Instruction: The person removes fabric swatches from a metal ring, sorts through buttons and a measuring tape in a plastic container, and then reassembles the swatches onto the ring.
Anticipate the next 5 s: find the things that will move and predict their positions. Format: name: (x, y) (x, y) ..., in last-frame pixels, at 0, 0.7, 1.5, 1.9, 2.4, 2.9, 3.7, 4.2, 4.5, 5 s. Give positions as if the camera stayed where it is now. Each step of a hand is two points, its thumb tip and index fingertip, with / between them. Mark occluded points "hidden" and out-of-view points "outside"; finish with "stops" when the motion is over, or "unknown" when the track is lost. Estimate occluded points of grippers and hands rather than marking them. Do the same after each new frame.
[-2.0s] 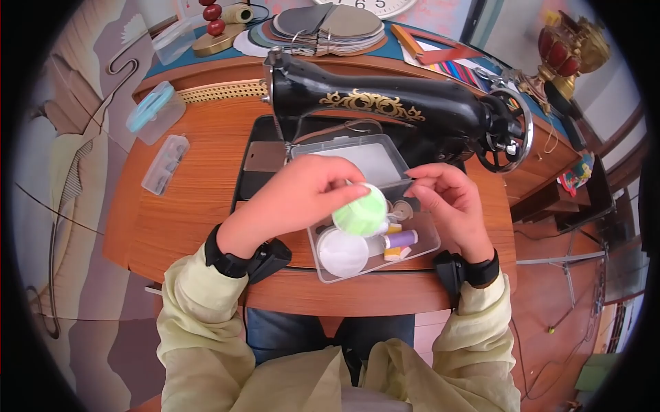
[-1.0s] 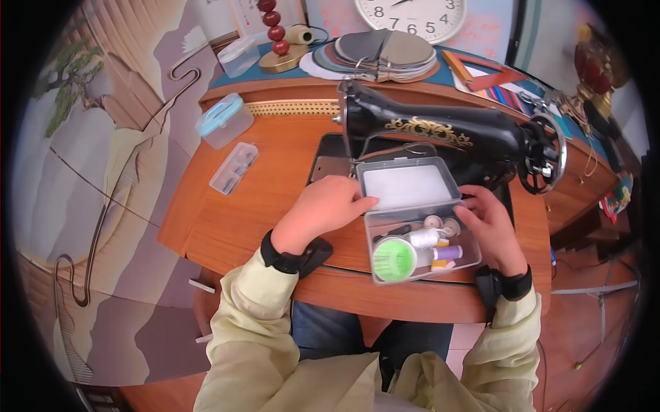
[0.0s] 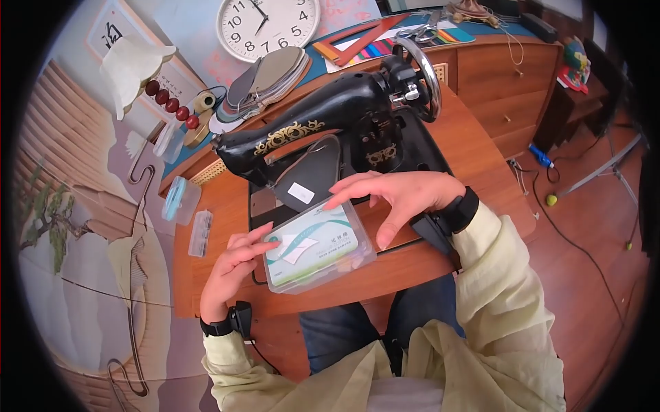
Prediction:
clear plastic sewing box with labelled lid: (317, 247) (322, 243) (214, 217) stops
metal binder ring: hidden hidden hidden hidden hidden (331, 170) (327, 162) (313, 172) (307, 174) (311, 182)
stack of grey fabric swatches: (311, 175) (311, 175) (311, 175) (315, 175) (310, 180) (316, 206) (313, 201) (303, 209) (305, 209) (319, 223)
left hand: (259, 264)/(275, 243) (299, 294)/(304, 242) (227, 241)/(205, 222) (333, 177)/(315, 149) (340, 171)/(328, 141) (326, 182)/(311, 179) (327, 173)/(325, 171) (304, 181)/(312, 181) (297, 185)/(307, 188) (300, 187)/(306, 181)
right hand: (372, 244)/(333, 204) (354, 236)/(324, 200) (357, 219)/(341, 206) (353, 219)/(342, 208) (349, 206)/(343, 191) (341, 183)/(347, 176) (326, 186)/(335, 176) (329, 174)/(333, 154) (330, 180)/(331, 175) (321, 198)/(311, 177)

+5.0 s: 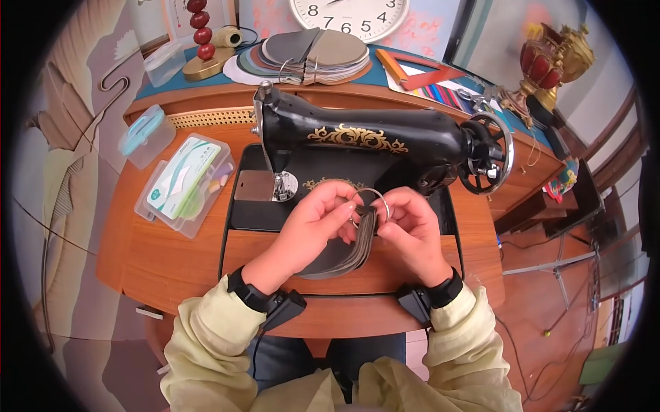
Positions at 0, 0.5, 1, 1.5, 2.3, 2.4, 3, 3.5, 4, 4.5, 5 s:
metal binder ring: (369, 207) (369, 213) (370, 214) (375, 222) (374, 223) (376, 222) (376, 221) (371, 213) (355, 206) (362, 194) (361, 203)
stack of grey fabric swatches: (335, 245) (333, 246) (334, 244) (331, 237) (331, 236) (332, 236) (333, 236) (337, 242) (336, 228) (340, 224) (340, 223)
left hand: (351, 205)/(358, 201) (354, 206)/(364, 197) (360, 216)/(371, 216) (357, 211)/(353, 239) (371, 229)/(356, 250) (372, 228)/(357, 249) (369, 229)/(359, 247) (335, 187)/(348, 210) (371, 267)/(381, 199) (354, 235)/(376, 195) (352, 235)/(379, 202)
right hand: (378, 230)/(374, 202) (382, 233)/(367, 235) (391, 220)/(375, 238) (392, 219)/(383, 238) (382, 215)/(377, 226) (382, 215)/(377, 225) (386, 212)/(378, 223) (403, 206)/(392, 215) (408, 210)/(394, 226) (399, 217)/(384, 221) (401, 222)/(391, 229)

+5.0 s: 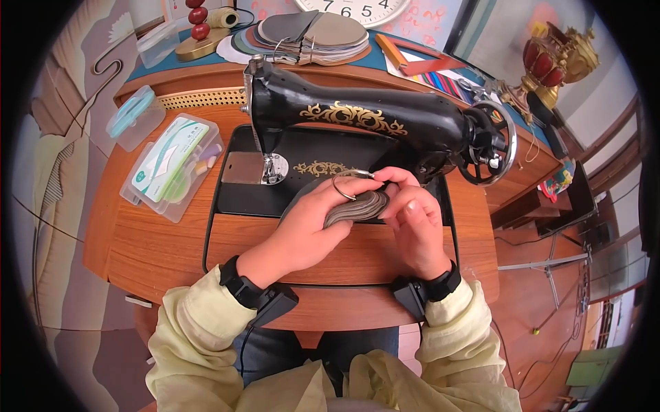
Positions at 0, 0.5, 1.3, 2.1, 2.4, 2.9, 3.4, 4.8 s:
metal binder ring: (356, 186) (364, 181) (359, 237) (387, 218) (393, 212) (377, 205) (372, 207) (372, 190)
stack of grey fabric swatches: (332, 208) (331, 210) (316, 213) (321, 218) (321, 216) (325, 212) (319, 216) (334, 194)
left hand: (345, 222)/(375, 187) (339, 222)/(369, 192) (340, 228)/(371, 198) (349, 251)/(364, 219) (355, 251)/(367, 216) (354, 231)/(363, 199) (360, 241)/(366, 208) (328, 203)/(359, 169)
right hand: (399, 208)/(386, 216) (403, 198)/(390, 202) (360, 226)/(367, 194) (368, 208)/(364, 202) (378, 199)/(371, 197) (391, 198)/(382, 194) (387, 203)/(392, 203) (388, 195)/(379, 207)

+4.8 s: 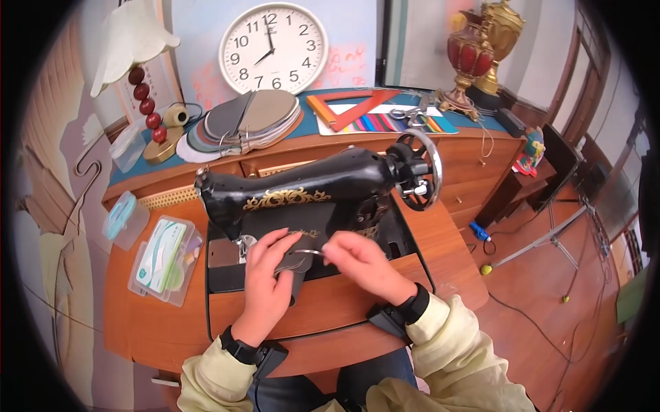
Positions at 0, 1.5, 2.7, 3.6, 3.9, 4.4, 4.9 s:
metal binder ring: (311, 252) (331, 255) (427, 253) stops
stack of grey fabric swatches: (287, 262) (266, 271) (302, 281) (330, 268) (312, 263) (319, 289) (319, 289)
pile of dark, tan and blue fabric swatches: hidden hidden hidden (238, 262) (253, 271) (271, 288) (266, 285)
left hand: (286, 269)/(299, 237) (239, 273)/(232, 241) (264, 287)/(266, 265) (217, 282)/(216, 263) (233, 311)/(226, 280) (277, 362)/(278, 309) (269, 328)/(246, 278)
right hand: (329, 251)/(327, 261) (350, 274)/(342, 281) (321, 282)/(320, 263) (337, 267)/(339, 256) (331, 310)/(329, 291) (371, 285)/(348, 273) (365, 293)/(343, 270)

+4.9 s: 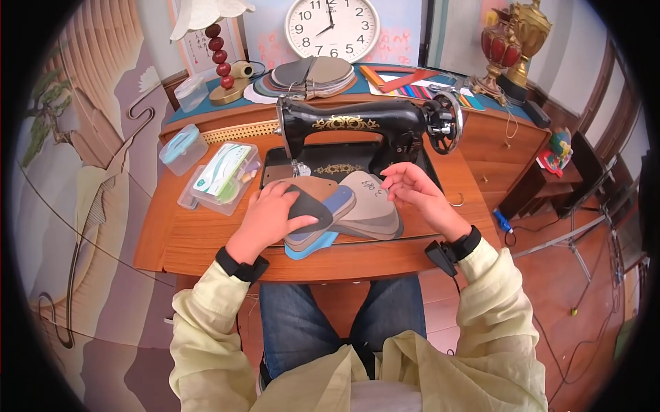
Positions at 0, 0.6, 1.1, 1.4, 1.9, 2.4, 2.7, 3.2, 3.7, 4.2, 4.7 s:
pile of dark, tan and blue fabric swatches: (309, 211) (311, 213) (290, 210) (266, 201) stops
left hand: (313, 230)/(301, 187) (320, 224)/(313, 186) (292, 199)/(284, 183) (270, 190)/(264, 166) (329, 187)/(331, 182) (343, 195)/(343, 192) (344, 198)/(344, 195) (340, 199)/(340, 196) (341, 196)/(341, 193) (341, 202)/(341, 197) (342, 196)/(342, 193)
right hand: (399, 197)/(385, 172) (382, 204)/(373, 183) (369, 207)/(366, 198) (362, 201)/(360, 196) (352, 191)/(355, 187) (351, 201)/(355, 199) stops

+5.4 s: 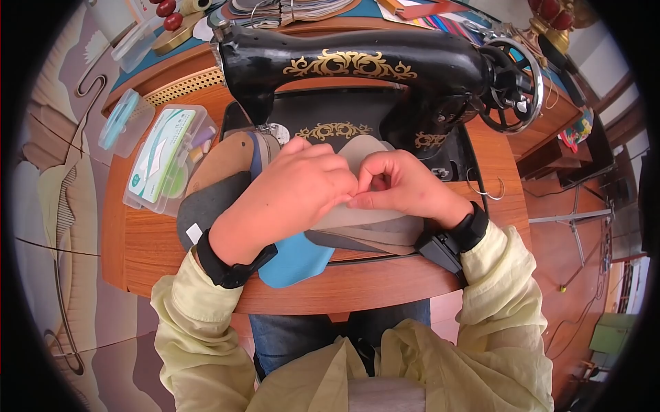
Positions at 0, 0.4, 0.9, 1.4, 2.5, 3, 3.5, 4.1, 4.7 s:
left hand: (342, 202)/(343, 195) (341, 199)/(341, 196) (335, 195)/(336, 190) (341, 197)/(342, 193) (340, 194)/(339, 187) (309, 152)/(308, 147) (332, 237)/(341, 232) (362, 275)/(366, 273) (337, 194)/(329, 163)
right hand: (354, 206)/(365, 201) (354, 206)/(364, 200) (353, 206)/(361, 202) (353, 207)/(364, 202) (354, 209)/(363, 202) (359, 204)/(355, 196) (363, 202)/(360, 195) (364, 197)/(361, 192) (378, 311)/(375, 298)

